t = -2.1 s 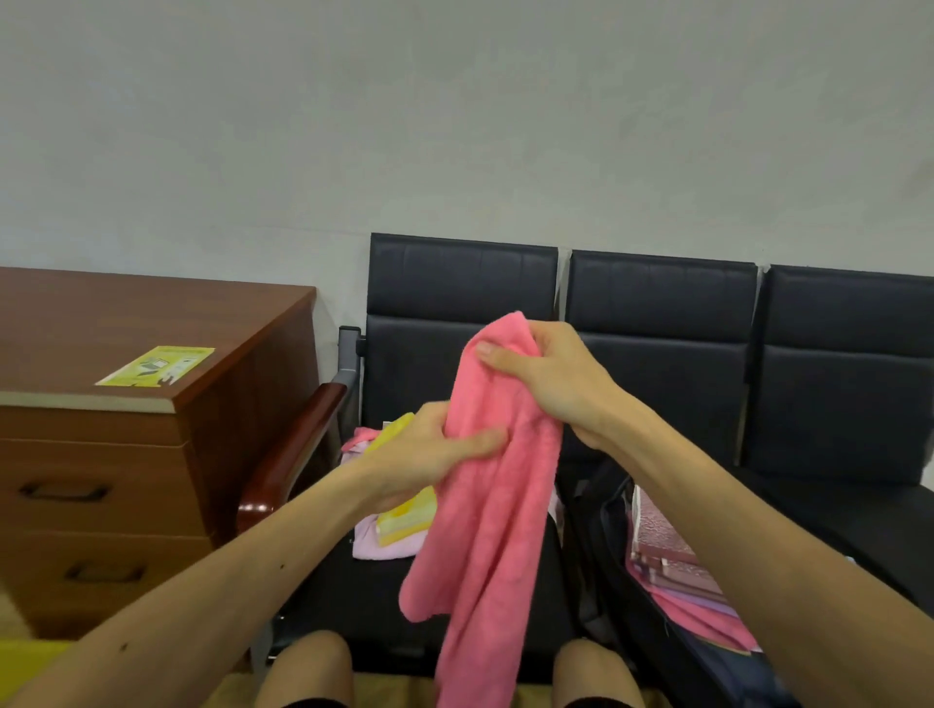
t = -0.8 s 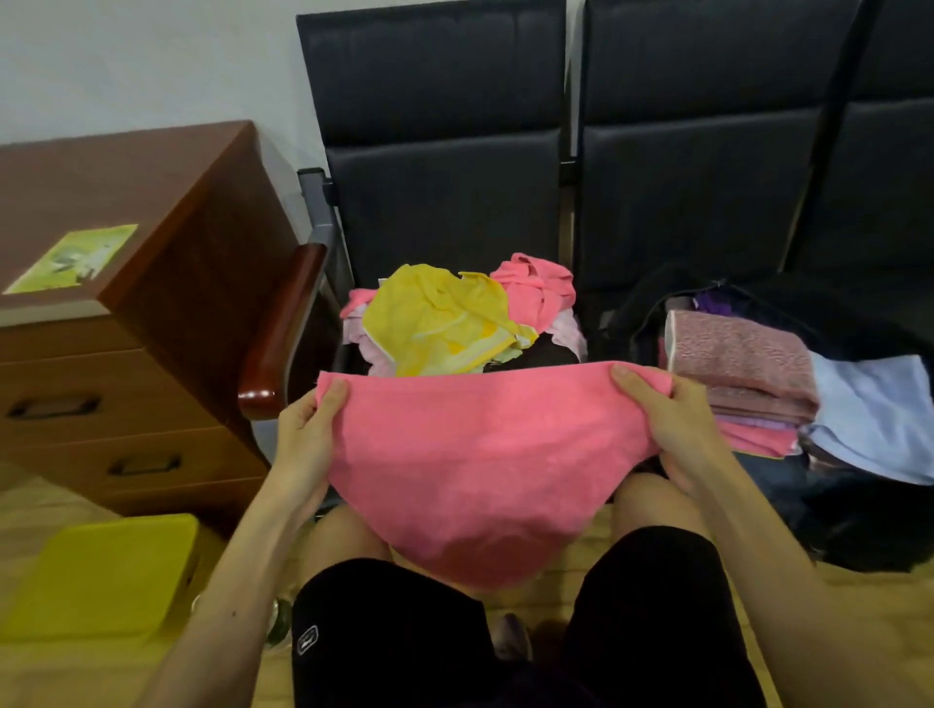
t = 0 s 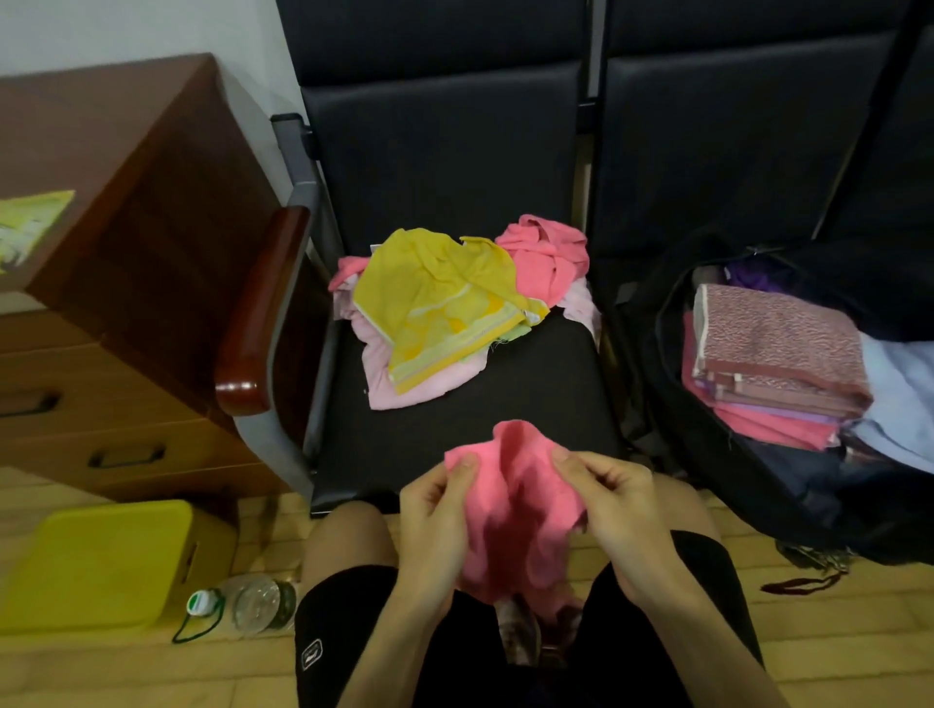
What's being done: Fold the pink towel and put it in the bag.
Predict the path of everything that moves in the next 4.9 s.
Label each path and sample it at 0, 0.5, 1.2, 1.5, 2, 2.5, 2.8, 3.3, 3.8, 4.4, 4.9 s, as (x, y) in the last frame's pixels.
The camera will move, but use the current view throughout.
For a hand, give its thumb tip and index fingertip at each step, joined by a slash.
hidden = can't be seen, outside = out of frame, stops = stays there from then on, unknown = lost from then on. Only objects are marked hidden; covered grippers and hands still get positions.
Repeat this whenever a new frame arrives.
bright pink towel: (515, 514) (517, 515) (496, 469) (492, 459) (517, 454) (536, 460) (518, 443) (519, 479) (549, 473) (506, 544) (524, 465)
left hand: (470, 458)/(495, 476) (514, 465)/(536, 461) (475, 363)/(507, 392) (473, 353)/(493, 394) (402, 321)/(443, 329) (468, 315)/(501, 332) (502, 316)/(533, 324) (399, 320)/(425, 332) (470, 424)/(547, 479) (485, 395)/(511, 401) (450, 389)/(464, 384)
right hand: (555, 452)/(546, 483) (532, 455)/(509, 454) (552, 461)/(576, 398) (523, 452)/(525, 366) (565, 329)/(574, 369) (601, 365)/(586, 382) (521, 503)/(525, 477) (561, 446)/(522, 426) (620, 376)/(584, 370) (605, 456)/(540, 445) (600, 390)/(599, 383)

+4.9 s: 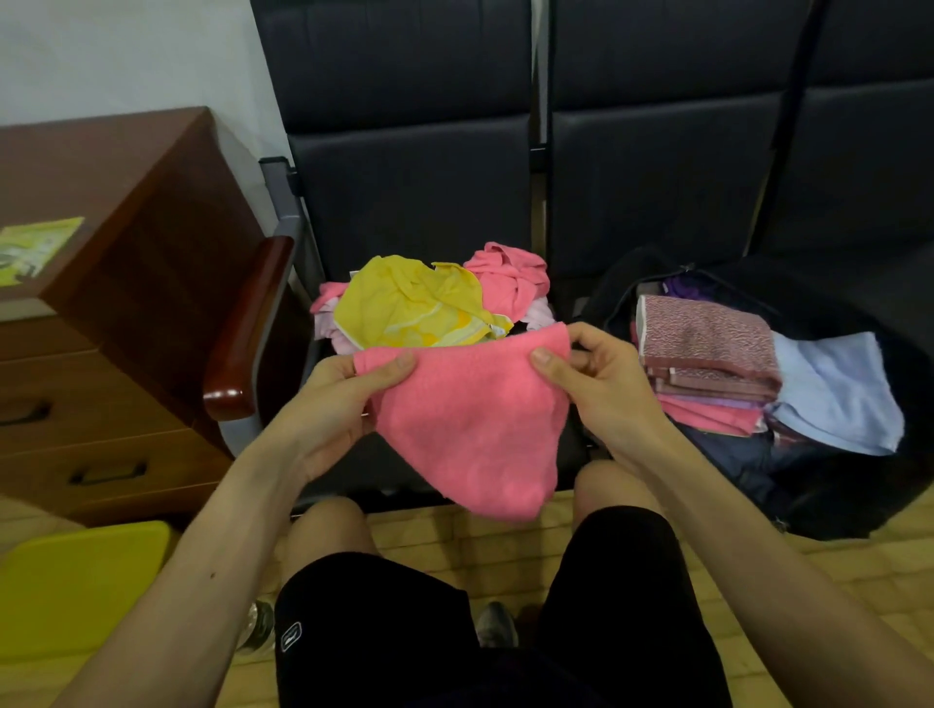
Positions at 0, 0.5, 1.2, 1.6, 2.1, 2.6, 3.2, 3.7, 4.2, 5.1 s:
bright pink towel: (474, 420) (470, 417) (481, 413) (487, 394) (492, 503) (518, 486) (504, 516) (495, 338) (509, 372) (465, 427)
left hand: (411, 358)/(425, 361) (391, 345)/(404, 337) (395, 329)/(405, 316) (465, 332)/(455, 279) (452, 405)/(445, 391) (468, 440)/(419, 398) (458, 469)/(448, 414) (404, 337)/(371, 232) (399, 327)/(431, 331) (378, 369)/(408, 377)
right hand: (533, 355)/(531, 349) (530, 354)/(532, 339) (549, 354)/(557, 335) (601, 334)/(577, 302) (509, 448)/(475, 429) (520, 417)/(503, 420) (528, 466)/(533, 458) (590, 334)/(543, 316) (585, 320)/(564, 306) (511, 425)/(511, 400)

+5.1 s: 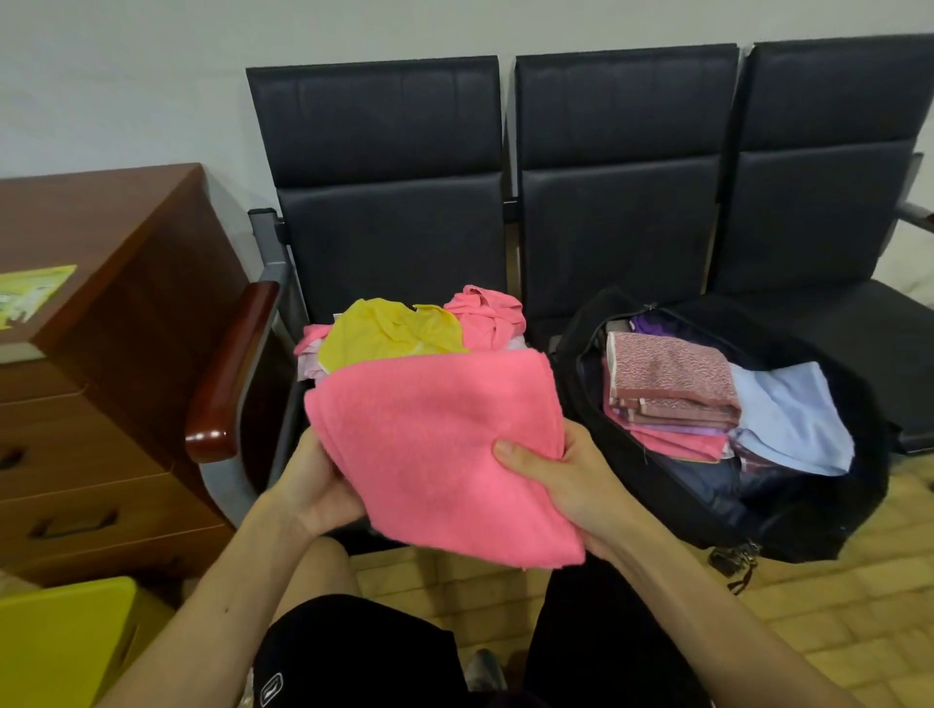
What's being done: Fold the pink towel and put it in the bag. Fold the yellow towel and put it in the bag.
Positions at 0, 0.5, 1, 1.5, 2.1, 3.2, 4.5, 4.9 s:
bright pink towel: (450, 453) (548, 516) (774, 446) (807, 391) (797, 392) hidden (793, 404) (793, 404)
yellow patterned towel: (388, 330) (388, 330) (388, 330) (388, 330) (388, 330) (388, 330) (427, 378) (520, 483)
left hand: (369, 398)/(395, 407) (522, 491)/(512, 472) (743, 418)/(719, 397) (765, 381)/(756, 354) (742, 368)/(733, 351) (409, 408)/(401, 398) (459, 268)/(469, 284) (419, 276)/(432, 299)
right hand: (492, 449)/(492, 427) (589, 475)/(587, 463) (799, 415)/(802, 404) (824, 385)/(834, 379) (816, 372)/(852, 368) (440, 400)/(439, 380) (439, 412)/(407, 400) (487, 420)/(454, 417)

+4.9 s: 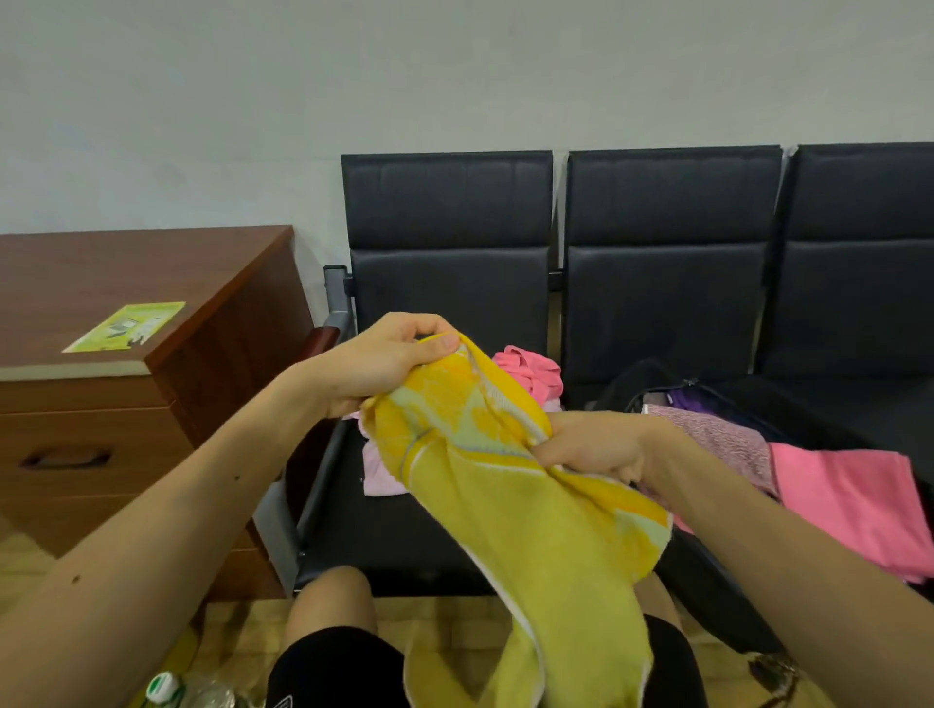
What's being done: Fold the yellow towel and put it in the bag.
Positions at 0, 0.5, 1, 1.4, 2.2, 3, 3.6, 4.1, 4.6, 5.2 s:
yellow patterned towel: (525, 518) (501, 509) (499, 517) (474, 538) (475, 559) (476, 556) (490, 547) (471, 503) (497, 499) (447, 492)
left hand: (460, 335)/(469, 355) (437, 385)/(439, 392) (379, 444)/(379, 448) (361, 439)/(369, 459) (434, 499)/(444, 507) (496, 531)/(487, 486) (491, 489)/(490, 489) (445, 452)/(443, 434) (446, 430)/(452, 426) (391, 370)/(392, 369)
right hand: (508, 468)/(478, 462) (575, 414)/(593, 415) (579, 448)/(607, 441) (569, 456)/(594, 464) (496, 498)/(501, 527) (476, 490)/(467, 496) (551, 470)/(541, 471) (515, 445)/(522, 427) (541, 431)/(534, 421) (510, 509)/(482, 498)

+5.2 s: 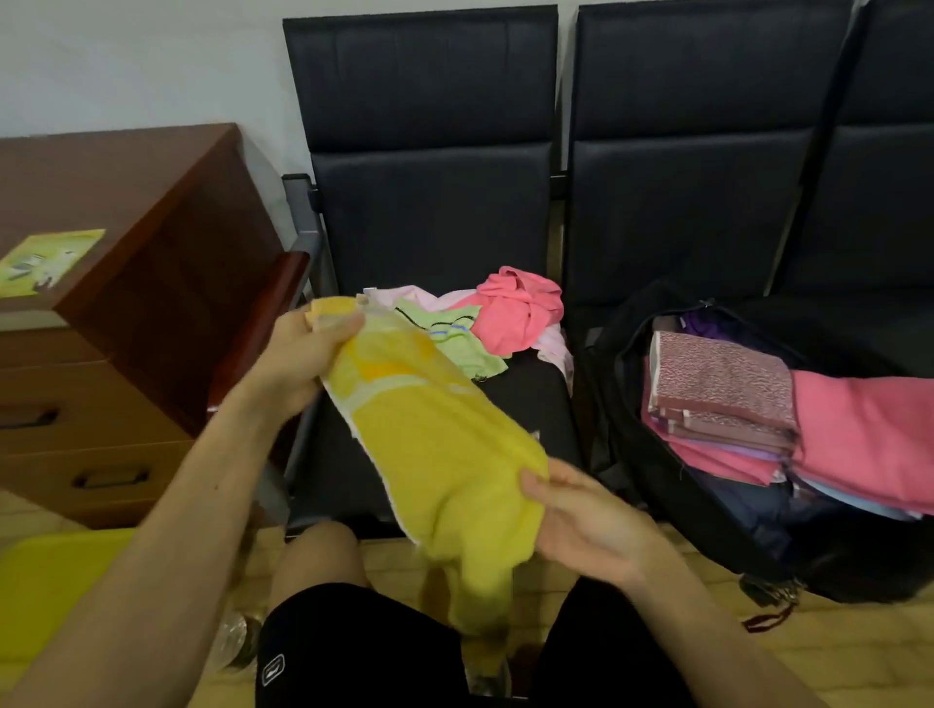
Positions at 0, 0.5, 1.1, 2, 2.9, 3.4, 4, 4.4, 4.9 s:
yellow patterned towel: (438, 445) (494, 462) (491, 485) (478, 456) (492, 426) (510, 513) (520, 508) (510, 508) (515, 381)
left hand: (361, 312)/(363, 310) (414, 406)/(436, 414) (436, 413)/(398, 347) (425, 413)/(441, 378) (413, 351)/(428, 359) (366, 335)/(424, 357) (449, 445)/(462, 440) (464, 488)/(470, 462) (396, 326)/(417, 293)
right hand: (509, 490)/(475, 469) (518, 402)/(475, 376) (549, 412)/(597, 367) (520, 428)/(512, 363) (569, 327)/(560, 386) (519, 520)/(495, 486) (551, 495)/(535, 473) (541, 487)/(529, 469) (575, 330)/(556, 278)

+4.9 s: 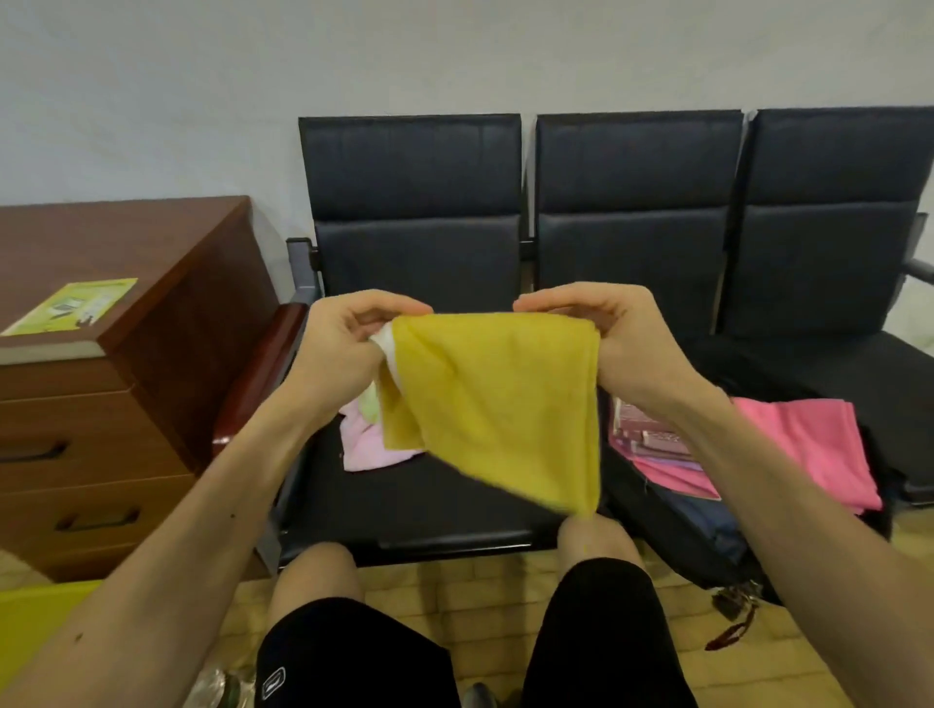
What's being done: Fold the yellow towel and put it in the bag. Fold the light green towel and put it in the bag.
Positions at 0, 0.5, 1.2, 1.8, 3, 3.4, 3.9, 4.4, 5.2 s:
yellow patterned towel: (496, 401) (504, 429) (526, 436) (595, 492) (677, 412) (665, 410) stops
light green striped towel: (369, 404) (369, 404) (369, 404) (369, 404) (369, 404) (369, 404) (369, 404) (414, 300) (433, 228)
left hand: (405, 340)/(424, 311) (403, 345)/(429, 335) (464, 353)/(487, 348) (561, 411)/(557, 424) (629, 375)/(635, 365) (456, 400)/(455, 402) (429, 404)/(431, 400) (427, 399)/(425, 391) (433, 195)/(447, 201)
right hand: (540, 333)/(525, 297) (574, 340)/(562, 334) (653, 400)/(578, 389) (639, 438)/(623, 447) (703, 397)/(728, 382) (504, 410)/(508, 402) (458, 401)/(456, 390) (450, 373)/(448, 372) (494, 243)/(489, 253)

